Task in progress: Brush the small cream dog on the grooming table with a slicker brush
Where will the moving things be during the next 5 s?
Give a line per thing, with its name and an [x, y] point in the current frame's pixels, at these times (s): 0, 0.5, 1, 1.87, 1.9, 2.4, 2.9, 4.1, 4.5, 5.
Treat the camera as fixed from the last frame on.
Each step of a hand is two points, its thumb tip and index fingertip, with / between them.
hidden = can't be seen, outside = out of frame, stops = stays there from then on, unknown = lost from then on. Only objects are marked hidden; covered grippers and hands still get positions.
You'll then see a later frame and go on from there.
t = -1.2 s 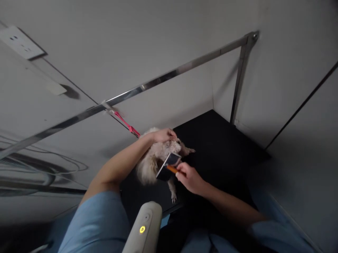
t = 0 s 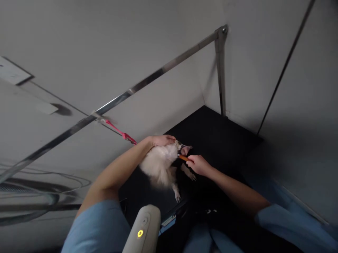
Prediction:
slicker brush with orange handle: [180, 156] [193, 149] [172, 157] [179, 146] [177, 146] [173, 153] [173, 150] [155, 142] [156, 159] [153, 152]
small cream dog: [162, 160] [159, 164] [155, 169] [159, 166] [158, 166] hidden hidden [150, 162] stops
right hand: [187, 162]/[186, 167] [195, 155]/[194, 156] [181, 158]/[181, 160] [184, 147]/[185, 150] [183, 148]/[185, 151] [178, 154]/[180, 157] [177, 153]/[178, 155] [164, 150]/[161, 151] [154, 168]/[157, 168] [153, 169]/[156, 169]

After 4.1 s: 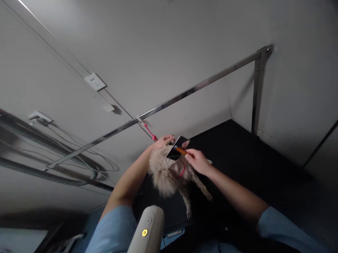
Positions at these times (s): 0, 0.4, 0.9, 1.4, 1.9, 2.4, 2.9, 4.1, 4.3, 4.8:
slicker brush with orange handle: [178, 149] [177, 166] [175, 158] [172, 184] [173, 182] [169, 175] [167, 178] [176, 185] [181, 169] [175, 173]
small cream dog: [172, 167] [171, 166] [171, 165] [171, 164] [173, 163] [171, 165] [172, 162] [183, 152] [185, 150] [181, 154]
left hand: [177, 138]/[172, 143] [175, 140]/[171, 146] [174, 139]/[171, 145] [171, 136]/[168, 143] [173, 135]/[170, 143] [167, 141]/[165, 148] [156, 148]/[156, 155] [172, 163]/[175, 163] [174, 161]/[176, 160] [165, 165]/[169, 162]
right hand: [186, 159]/[183, 159] [175, 174]/[176, 174] [173, 175]/[176, 176] [170, 192]/[174, 192] [169, 199]/[172, 198] [166, 189]/[171, 189] [166, 183]/[171, 183] [177, 193]/[179, 196] [178, 184]/[180, 186] [180, 182]/[183, 185]

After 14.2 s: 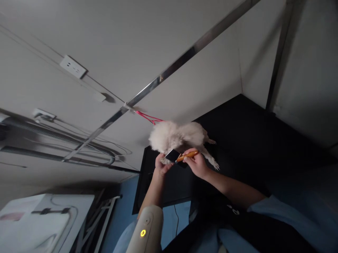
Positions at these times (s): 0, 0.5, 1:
right hand: [186, 156]/[187, 154] [190, 158]/[192, 157] [191, 161]/[193, 160]

